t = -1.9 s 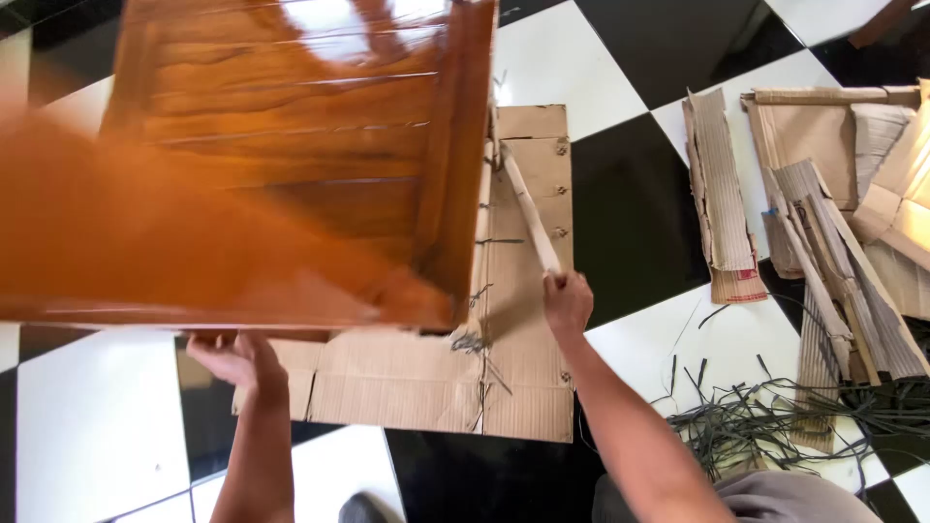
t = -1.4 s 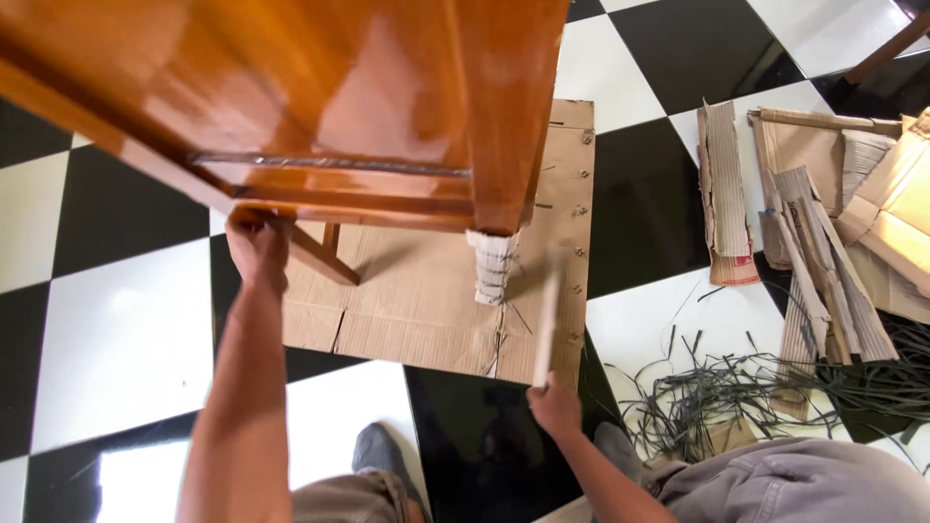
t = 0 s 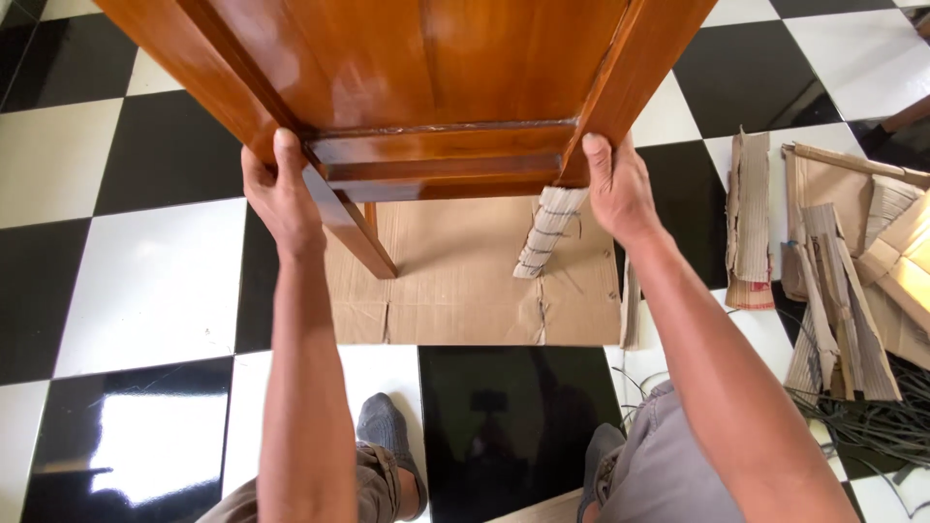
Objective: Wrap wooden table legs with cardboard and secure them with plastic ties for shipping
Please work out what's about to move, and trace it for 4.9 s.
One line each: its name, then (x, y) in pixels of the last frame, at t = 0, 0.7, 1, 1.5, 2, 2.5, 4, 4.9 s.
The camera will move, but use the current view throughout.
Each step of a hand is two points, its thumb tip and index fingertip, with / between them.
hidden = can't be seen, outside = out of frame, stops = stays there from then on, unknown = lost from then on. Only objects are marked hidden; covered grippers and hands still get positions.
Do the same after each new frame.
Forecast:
glossy wooden chair: (429, 102) (396, 133) (400, 132) (394, 128) (416, 139) (401, 134) (416, 137) (416, 137)
narrow folded cardboard strip: (629, 298) (629, 298) (629, 298) (629, 298) (629, 298) (694, 217) (606, 277) (606, 277)
bundle of cardboard strips with red print: (750, 219) (750, 219) (750, 219) (750, 219) (750, 219) (750, 219) (750, 219) (702, 242)
left hand: (286, 129)/(283, 129) (356, 253)/(345, 289) (366, 238)/(369, 266) (472, 244)/(468, 250) (586, 268)/(539, 228) (598, 357)/(611, 349) (544, 429)/(539, 391) (553, 425)/(545, 385)
right hand: (587, 132)/(594, 118) (544, 174)/(561, 153) (536, 143)/(552, 128) (562, 112)/(572, 79) (596, 154)/(600, 121) (655, 274)/(654, 271) (679, 304)/(678, 304) (629, 334)/(622, 324)

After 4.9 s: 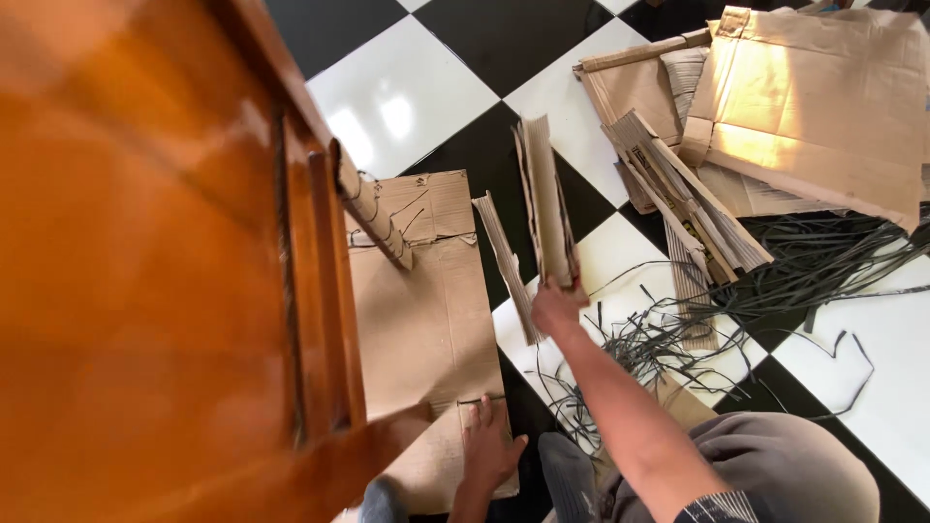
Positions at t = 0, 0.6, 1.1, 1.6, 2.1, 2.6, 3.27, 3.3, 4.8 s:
bundle of cardboard strips with red print: (548, 208) (528, 262) stops
curled cardboard wrapping piece: (545, 196) (540, 266) (445, 348) (438, 420) (403, 426) (381, 450) (385, 442) (385, 442) (397, 444)
left hand: (525, 440)/(503, 402) (496, 410)/(492, 401) (470, 394)/(462, 383) (484, 419)/(470, 390) (446, 422)/(411, 423) (432, 409)/(384, 399) (436, 405)/(396, 390) (436, 404)/(398, 390) (431, 395)/(414, 387)
right hand: (550, 311)/(542, 302) (532, 324)/(548, 324) (486, 431)/(482, 430) (501, 391)/(510, 382) (444, 377)/(434, 382) (417, 419)/(408, 389) (380, 438)/(404, 378) (378, 439)/(403, 378) (382, 436)/(387, 401)

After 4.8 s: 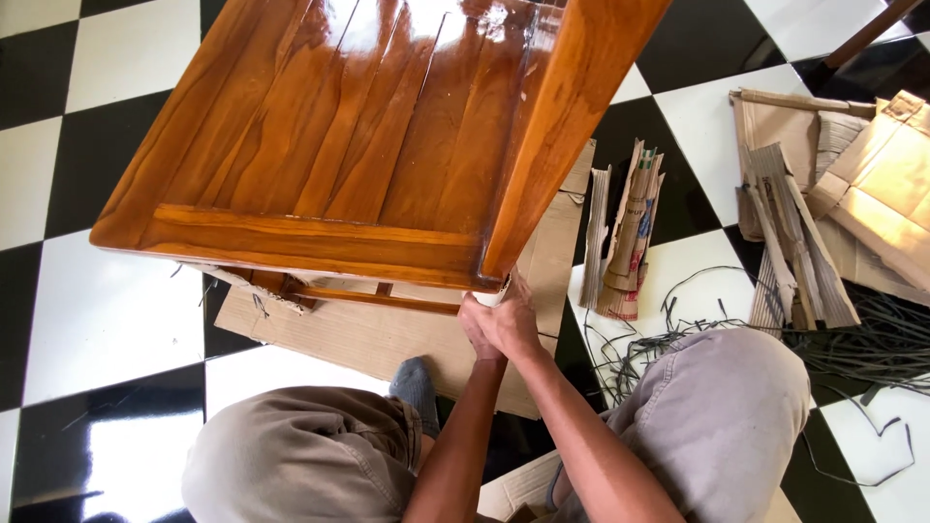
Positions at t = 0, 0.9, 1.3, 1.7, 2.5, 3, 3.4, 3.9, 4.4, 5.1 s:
thin black plastic tie: hidden hidden hidden hidden hidden hidden hidden hidden (646, 355) (597, 318)
left hand: (508, 290)/(490, 281) (509, 295)/(474, 276) (499, 302)/(465, 281) (516, 326)/(460, 304) (512, 334)/(474, 309) (512, 366)/(493, 360) (553, 372)/(546, 372) (568, 386)/(564, 383) (569, 376)/(567, 374) (594, 304)/(593, 299)
right hand: (465, 294)/(483, 268) (482, 313)/(508, 267) (476, 318)/(510, 271) (475, 320)/(506, 279) (475, 324)/(516, 277) (494, 333)/(537, 274) (561, 347)/(587, 336) (621, 390)/(631, 384) (647, 346)/(668, 338) (606, 327)/(605, 333)

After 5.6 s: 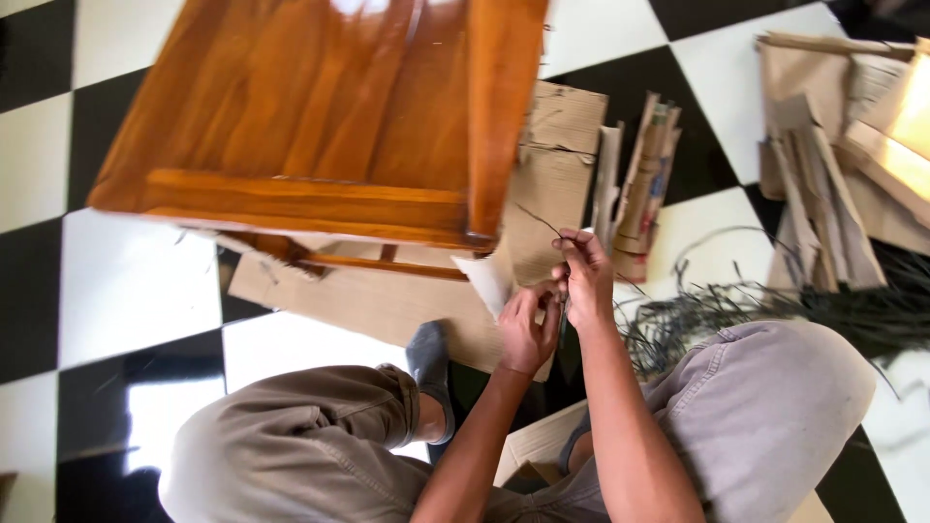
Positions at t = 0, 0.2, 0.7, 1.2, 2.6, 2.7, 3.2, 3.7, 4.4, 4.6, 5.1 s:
curled cardboard wrapping piece: (490, 279) (490, 279) (493, 258) (491, 251) (488, 252) (489, 251) (494, 252) (494, 247) (486, 251) stops
thin black plastic tie: (552, 232) (534, 232) (523, 244) (513, 238) (466, 238) (467, 238) (463, 247) (470, 256) (480, 256) (485, 254) (496, 251)
left hand: (556, 293)/(555, 288) (536, 296)/(528, 289) (511, 263)/(468, 238) (501, 254)/(489, 225) (464, 238)/(461, 231) (472, 245)/(467, 237) (455, 243)/(471, 243) (472, 262)/(489, 264) (472, 262)/(489, 264) (477, 261)/(493, 264) (493, 257)/(503, 264)
right hand: (564, 242)/(564, 235) (543, 236)/(540, 227) (523, 242)/(517, 227) (484, 257)/(500, 211) (469, 242)/(488, 214) (470, 243)/(489, 213) (469, 243)/(487, 213) (471, 247)/(496, 207) (481, 250)/(519, 217) (492, 245)/(512, 233) (509, 249)/(506, 248)

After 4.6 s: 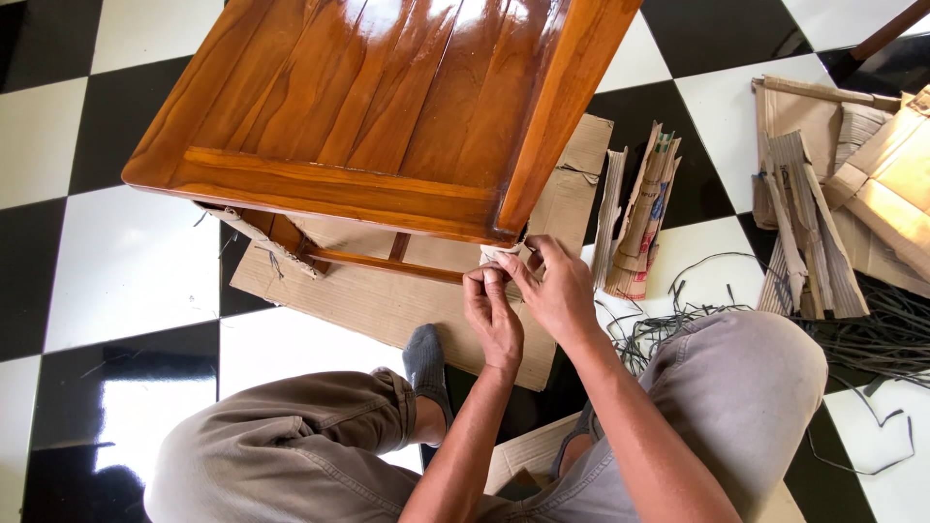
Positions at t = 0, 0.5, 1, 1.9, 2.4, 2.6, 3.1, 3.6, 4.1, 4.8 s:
left hand: (490, 270)/(505, 274) (505, 266)/(514, 275) (504, 266)/(508, 274) (509, 277)/(515, 277) (511, 278)/(514, 281) (516, 278)/(518, 280) (512, 277)/(513, 284) (519, 285)/(523, 296) (516, 293)/(522, 297) (510, 277)/(511, 282)
right hand: (505, 255)/(524, 245) (522, 260)/(517, 259) (526, 268)/(519, 263) (518, 284)/(512, 276) (514, 301)/(512, 297) (536, 278)/(526, 270) (517, 264)/(521, 257) (514, 273)/(516, 268) (521, 274)/(521, 271) (533, 271)/(522, 274)

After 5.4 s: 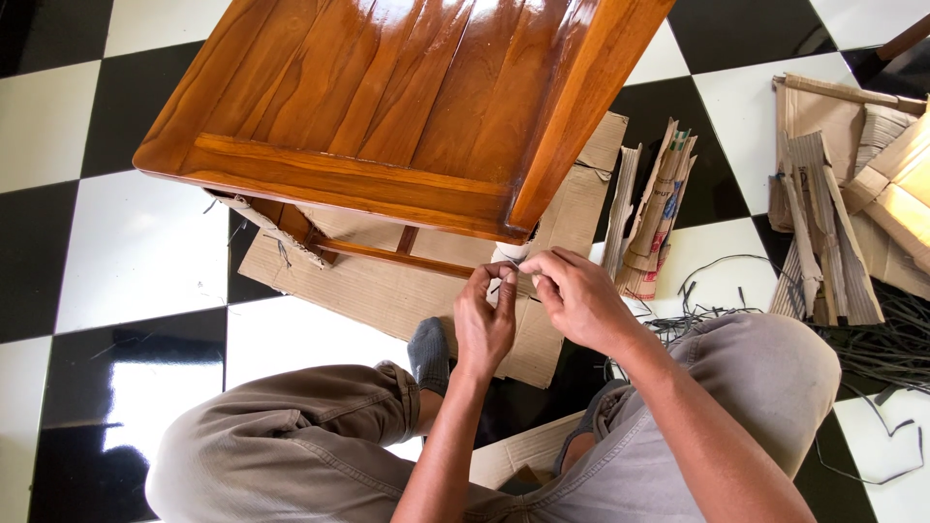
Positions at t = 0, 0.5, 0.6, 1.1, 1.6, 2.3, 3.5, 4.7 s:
right hand: (538, 283)/(529, 277) (539, 283)/(528, 278) (538, 286)/(528, 281) (541, 288)/(523, 276) (529, 286)/(523, 276) (534, 275)/(532, 275) (529, 274)/(526, 273) (530, 255)/(530, 250)

